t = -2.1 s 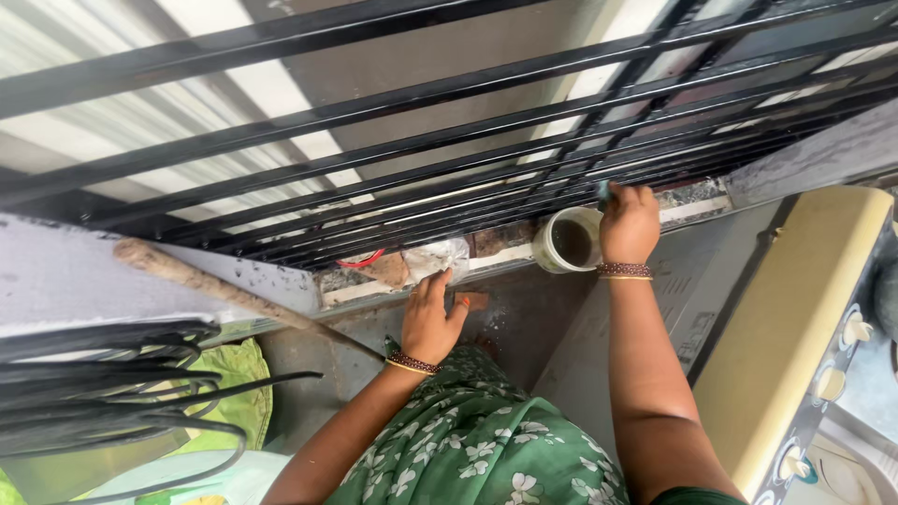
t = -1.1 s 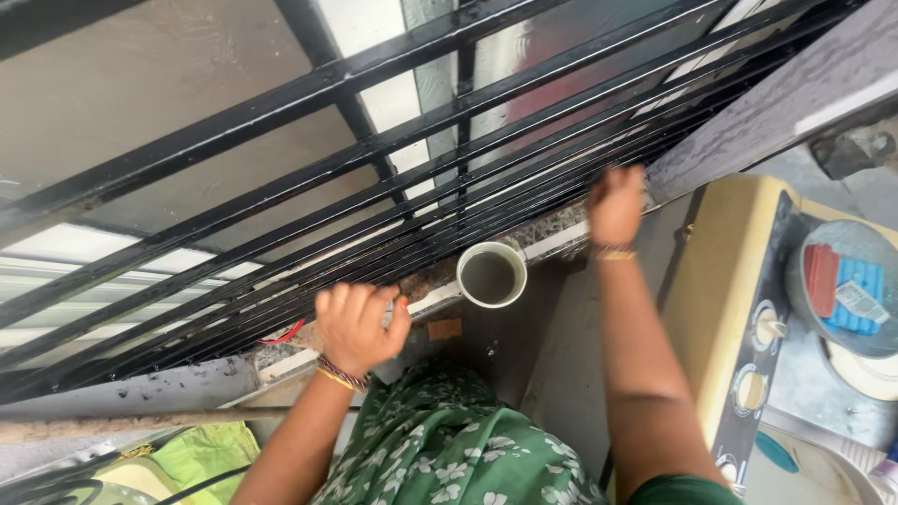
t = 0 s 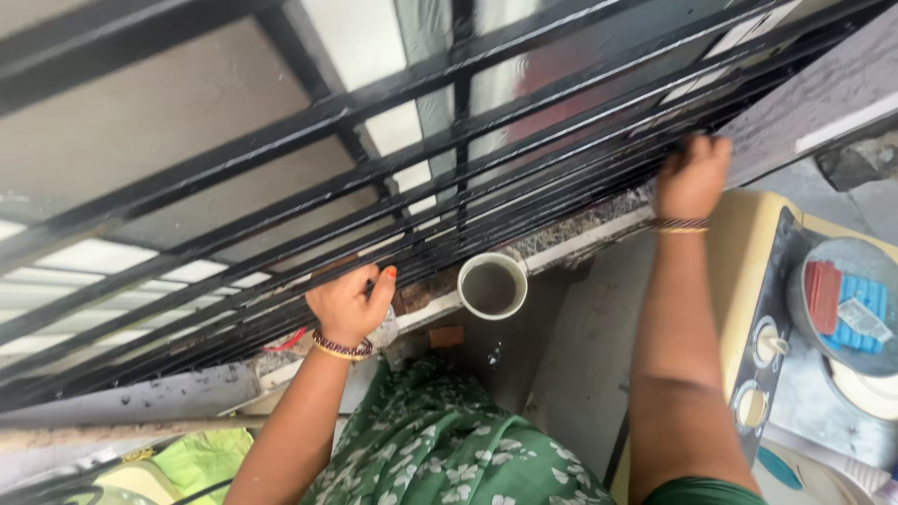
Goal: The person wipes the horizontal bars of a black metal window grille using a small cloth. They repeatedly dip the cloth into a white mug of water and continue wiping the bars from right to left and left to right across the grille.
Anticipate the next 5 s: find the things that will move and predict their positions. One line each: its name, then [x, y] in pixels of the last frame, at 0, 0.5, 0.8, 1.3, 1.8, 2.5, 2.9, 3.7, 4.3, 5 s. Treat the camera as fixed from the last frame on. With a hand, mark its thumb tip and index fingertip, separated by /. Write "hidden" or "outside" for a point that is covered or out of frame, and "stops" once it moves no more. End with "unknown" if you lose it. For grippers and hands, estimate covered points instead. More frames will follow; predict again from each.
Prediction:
small teal cloth: [685, 144] [518, 224] [576, 178] [597, 171] [670, 141] [585, 163] [521, 212] [486, 203] [462, 196] [223, 297]
left hand: [393, 270]/[378, 285] [389, 281]/[373, 292] [392, 286]/[376, 297] [395, 292]/[384, 300] [401, 292]/[387, 300] [398, 293]/[385, 300] [393, 296]/[382, 301] [391, 291]/[379, 300] [381, 298]/[369, 302] [335, 330]/[337, 300]
right hand: [683, 158]/[687, 145] [537, 227]/[538, 234] [572, 197]/[571, 176] [604, 168]/[607, 168] [691, 134]/[691, 132] [591, 182]/[591, 153] [520, 230]/[510, 203] [800, 61]/[799, 51] [460, 210]/[476, 181] [266, 308]/[218, 282]

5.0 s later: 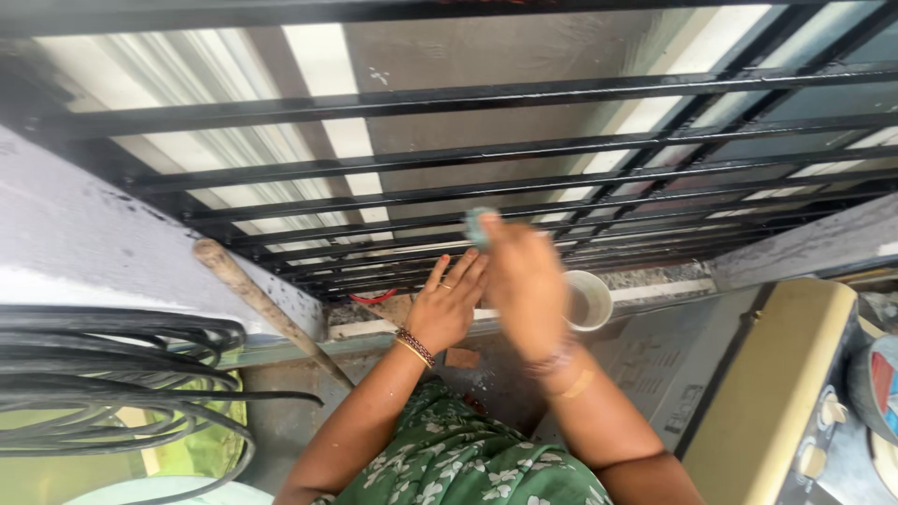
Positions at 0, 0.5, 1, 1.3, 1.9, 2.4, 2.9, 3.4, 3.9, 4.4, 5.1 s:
small teal cloth: [478, 226] [604, 173] [641, 178] [647, 171] [663, 146] [505, 164] [303, 151] [408, 142] [503, 74] [129, 108] hidden
left hand: [473, 300]/[484, 273] [478, 316]/[485, 285] [482, 321]/[487, 292] [483, 323]/[488, 292] [482, 329]/[485, 299] [481, 332]/[484, 301] [494, 309]/[508, 261] [486, 320]/[486, 296] [492, 316]/[493, 295] [502, 309]/[502, 277] [500, 311]/[503, 283]
right hand: [498, 247]/[493, 210] [596, 202]/[613, 173] [648, 205]/[660, 166] [652, 191]/[659, 153] [668, 165]/[683, 147] [545, 181]/[527, 153] [365, 192]/[306, 147] [434, 179]/[403, 152] [531, 130]/[500, 77] [225, 164]/[129, 111] [71, 61]/outside

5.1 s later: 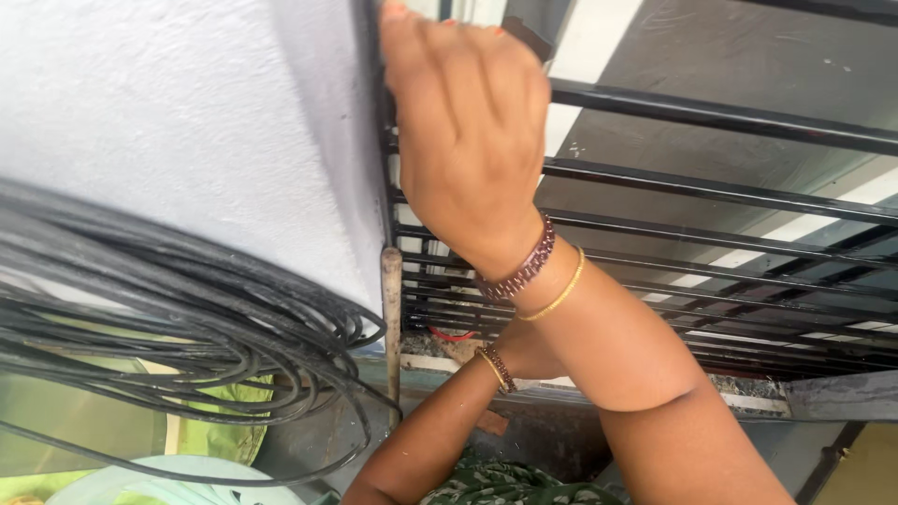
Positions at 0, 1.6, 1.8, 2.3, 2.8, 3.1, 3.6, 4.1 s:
left hand: [587, 368]/[593, 342] [587, 358]/[591, 343] [591, 359]/[592, 342] [588, 360]/[588, 339] [612, 348]/[603, 325] [628, 330]/[606, 309] [620, 315]/[610, 313] [620, 312]/[612, 305]

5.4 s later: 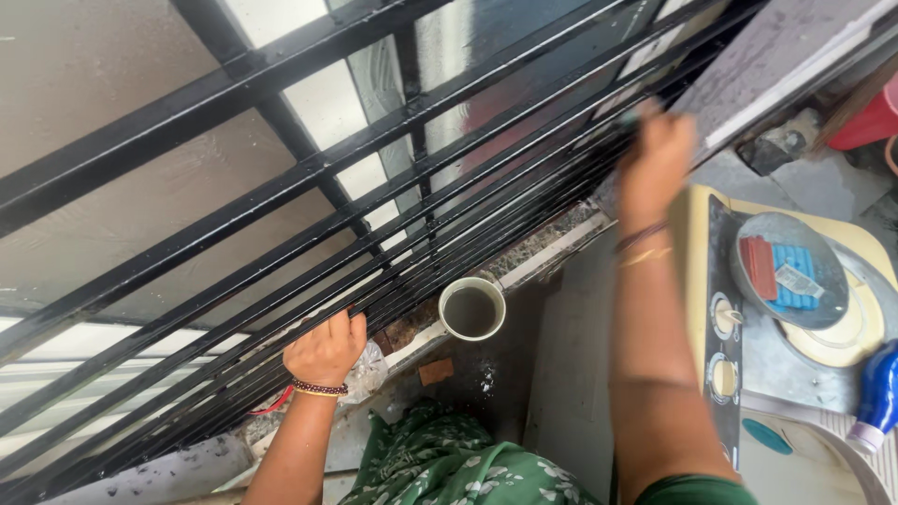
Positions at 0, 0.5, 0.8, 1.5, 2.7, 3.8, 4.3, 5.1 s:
small teal cloth: [634, 116] [628, 141] [621, 141] [622, 153] [545, 202] [476, 250] [460, 255] [434, 264]
right hand: [648, 111]/[654, 130] [631, 153]/[632, 138] [625, 150]/[623, 128] [622, 170]/[627, 152] [549, 206]/[547, 201] [487, 264]/[483, 256] [534, 215]/[538, 214] [426, 263]/[436, 263]

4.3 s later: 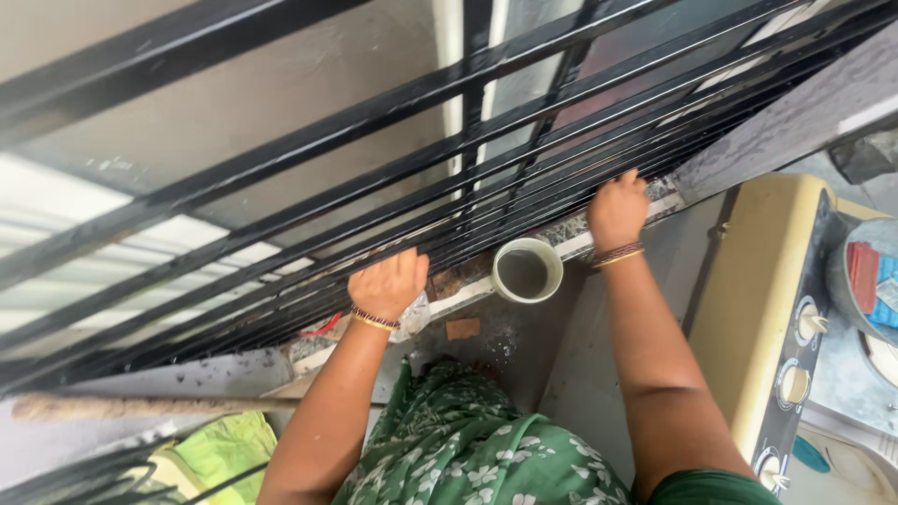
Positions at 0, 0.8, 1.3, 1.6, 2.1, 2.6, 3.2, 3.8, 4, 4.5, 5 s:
small teal cloth: [521, 222] [493, 226] [497, 239] [472, 236] [490, 243] [476, 232] [455, 229] [457, 227] [460, 233] [465, 216] [381, 248]
right hand: [604, 192]/[608, 192] [485, 225]/[496, 226] [489, 243]/[492, 239] [453, 232]/[459, 232] [478, 254]/[482, 238] [462, 235]/[476, 230] [474, 249]/[453, 232] [450, 245]/[441, 221] [470, 250]/[458, 225] [471, 238]/[451, 210] [400, 273]/[371, 242]

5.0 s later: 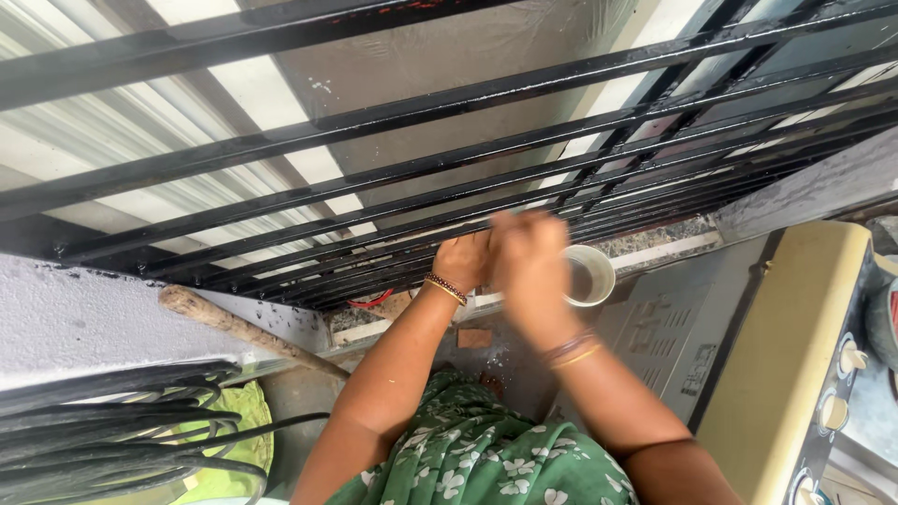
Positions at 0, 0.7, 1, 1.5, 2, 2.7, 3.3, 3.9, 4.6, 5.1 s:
small teal cloth: [500, 220] [592, 198] [599, 192] [624, 180] [652, 166] [651, 160] [642, 148] [619, 158] [683, 129] [700, 133]
right hand: [510, 247]/[495, 212] [604, 210]/[605, 186] [607, 202]/[606, 183] [637, 179]/[635, 144] [654, 173]/[664, 158] [642, 176]/[638, 164] [651, 159]/[654, 134] [619, 165]/[631, 149] [678, 118]/[703, 134] [704, 129]/[722, 124]

